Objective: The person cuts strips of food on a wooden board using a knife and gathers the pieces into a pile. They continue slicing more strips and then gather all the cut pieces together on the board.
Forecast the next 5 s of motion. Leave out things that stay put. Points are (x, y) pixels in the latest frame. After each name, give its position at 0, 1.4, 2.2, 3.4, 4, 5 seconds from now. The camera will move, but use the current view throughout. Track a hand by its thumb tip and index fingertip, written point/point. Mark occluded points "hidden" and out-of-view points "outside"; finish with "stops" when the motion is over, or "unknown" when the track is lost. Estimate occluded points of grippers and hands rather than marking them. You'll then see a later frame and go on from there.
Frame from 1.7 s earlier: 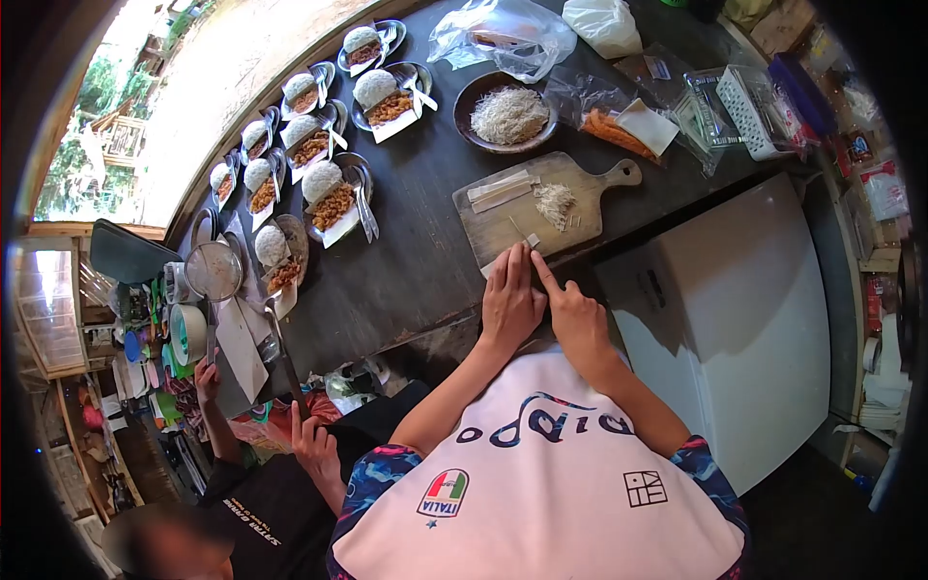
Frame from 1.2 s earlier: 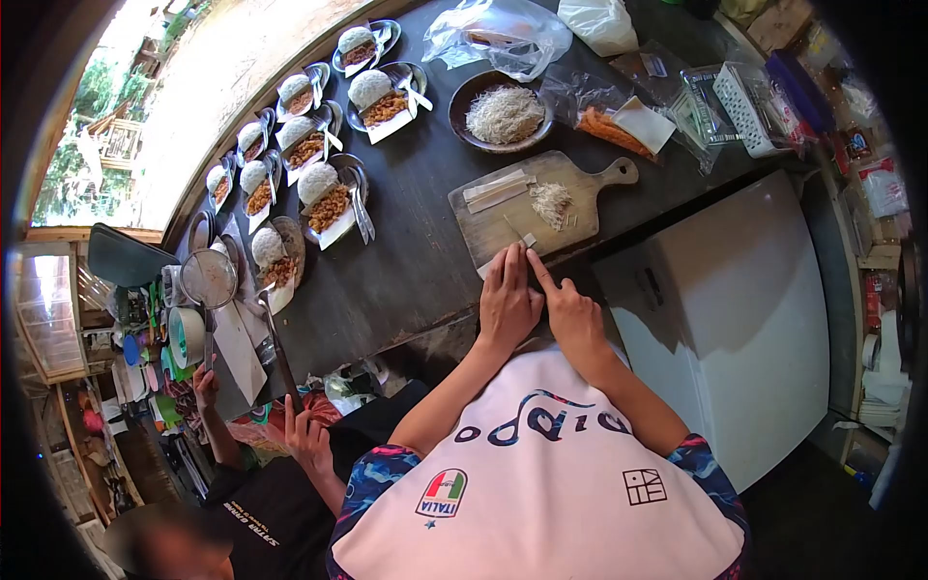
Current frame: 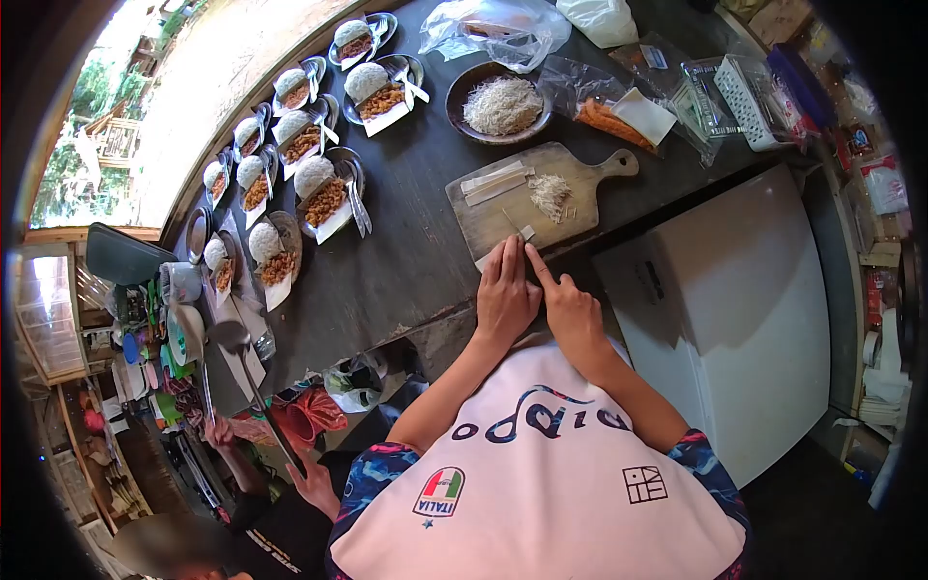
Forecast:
small kitchen knife with a dark handle: (526, 244) (550, 257) (552, 260) (552, 256) (540, 252) (541, 253)
pale flat strip of food: (494, 255) (500, 241) (502, 240) (510, 237) (513, 249) hidden
left hand: (529, 283)/(519, 242) (498, 253)/(499, 241) (499, 254)/(497, 241) (509, 254)/(517, 234) (515, 270)/(522, 241) (516, 277)/(522, 241)
right hand: (556, 292)/(532, 246) (573, 294)/(565, 269) (584, 298)/(573, 274) (564, 276)/(569, 257) (551, 270)/(559, 281) (553, 272)/(561, 281)

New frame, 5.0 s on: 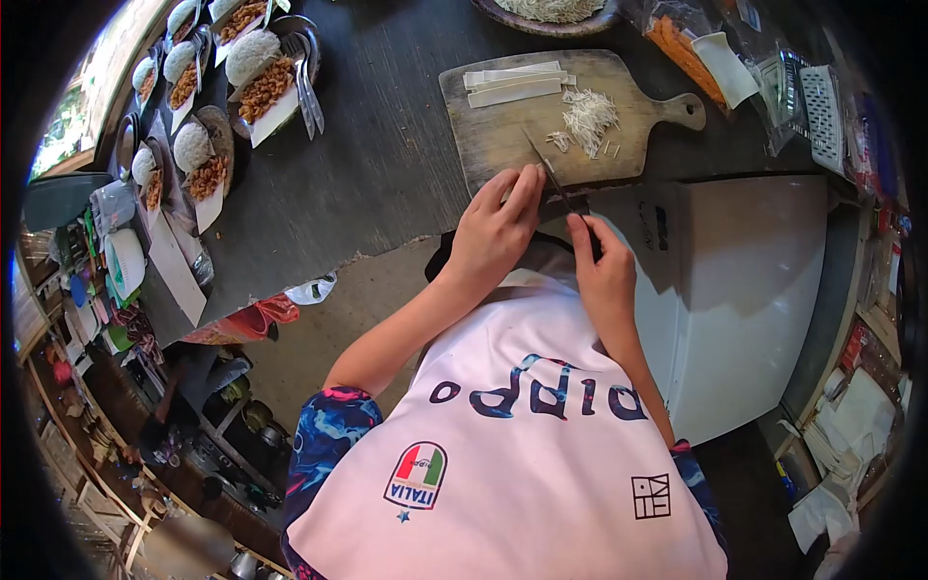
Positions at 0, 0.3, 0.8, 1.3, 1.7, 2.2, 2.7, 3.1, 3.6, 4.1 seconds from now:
left hand: (521, 215)/(540, 173) (515, 219)/(536, 172) (514, 217)/(535, 174) (526, 216)/(534, 178) (530, 218)/(535, 178) (529, 217)/(533, 179) (517, 213)/(534, 178) (513, 196)/(533, 167) (520, 204)/(542, 172) (520, 205)/(542, 173)
right hand: (571, 222)/(575, 228) (570, 221)/(573, 224) (569, 219)/(570, 222) (566, 217)/(569, 221) (564, 212)/(567, 221) (565, 221)/(566, 224) (561, 215)/(564, 219) (562, 207)/(560, 217) (570, 219)/(570, 226) (571, 223)/(570, 227)

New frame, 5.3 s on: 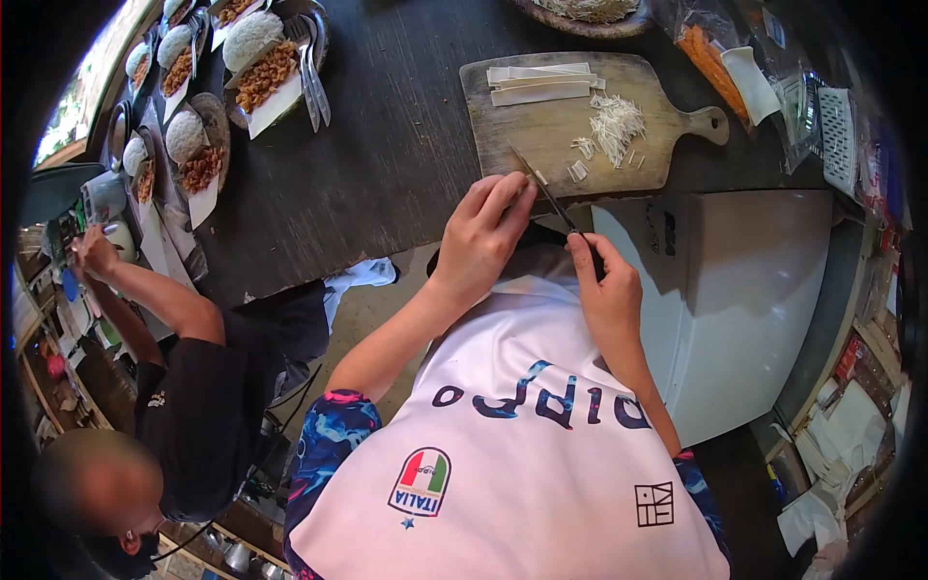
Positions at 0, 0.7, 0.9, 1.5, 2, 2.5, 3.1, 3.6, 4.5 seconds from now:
small kitchen knife with a dark handle: (555, 204) (552, 198) (548, 192) (548, 195) (548, 197) (552, 205) (553, 204) (552, 204) (539, 195)
right hand: (571, 240)/(577, 246) (568, 233)/(573, 238) (562, 224)/(569, 229) (561, 223)/(566, 230) (561, 224)/(566, 229) (563, 231)/(569, 238) (563, 228)/(567, 235) (562, 230)/(567, 238) (556, 225)/(561, 231)

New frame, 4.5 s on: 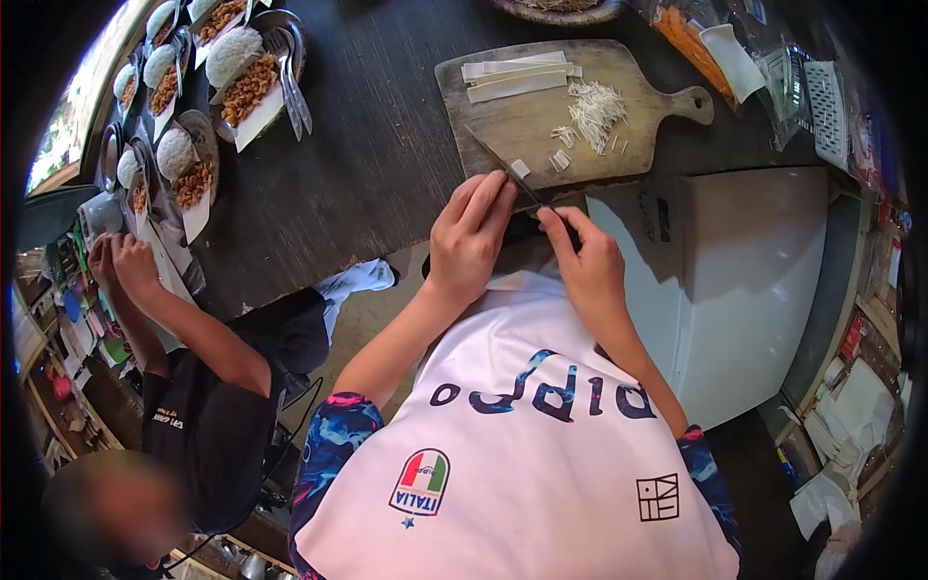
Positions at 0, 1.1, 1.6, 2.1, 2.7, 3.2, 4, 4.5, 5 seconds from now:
small kitchen knife with a dark handle: (523, 187) (522, 186) (522, 189) (522, 192) (520, 189) (519, 190) (520, 191) (522, 195) (548, 197)

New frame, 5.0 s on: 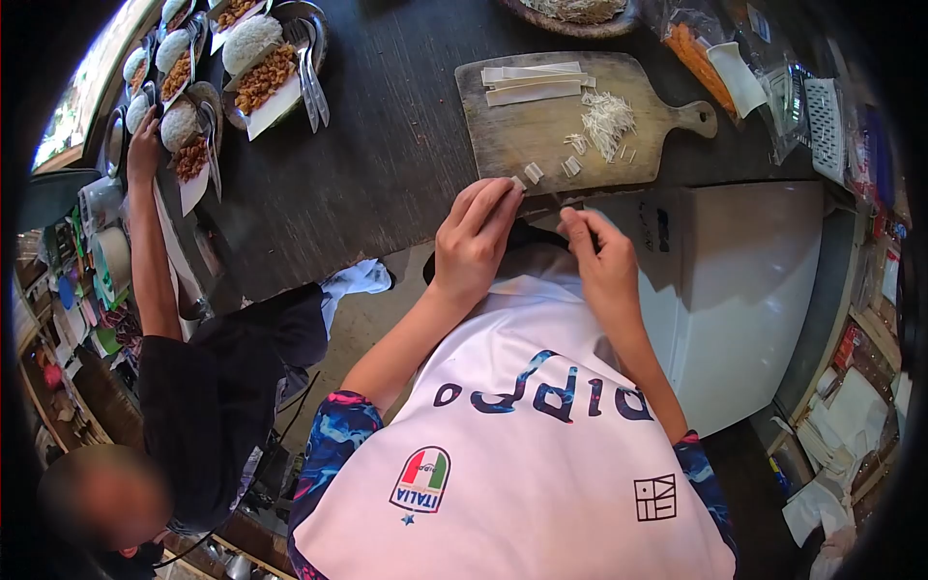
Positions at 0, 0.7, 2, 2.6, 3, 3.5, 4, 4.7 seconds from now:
small kitchen knife with a dark handle: (558, 202) (563, 201) (600, 211) (576, 207) (573, 209) (566, 201) (556, 184) (553, 184)
pale flat strip of food: (516, 183) (512, 175) (545, 172) (544, 170) (544, 170) stops
left hand: (510, 207)/(515, 190) (508, 196)/(512, 178) (538, 192)/(549, 175) (530, 196)/(549, 176) (532, 198)/(549, 175) (525, 204)/(543, 172) (521, 210)/(536, 174) (522, 209)/(534, 174)
right hand: (564, 213)/(562, 223) (574, 223)/(569, 240) (601, 228)/(596, 222) (591, 265)/(579, 217) (588, 273)/(577, 222) (582, 262)/(572, 212) (574, 243)/(561, 193) (574, 243)/(560, 193)

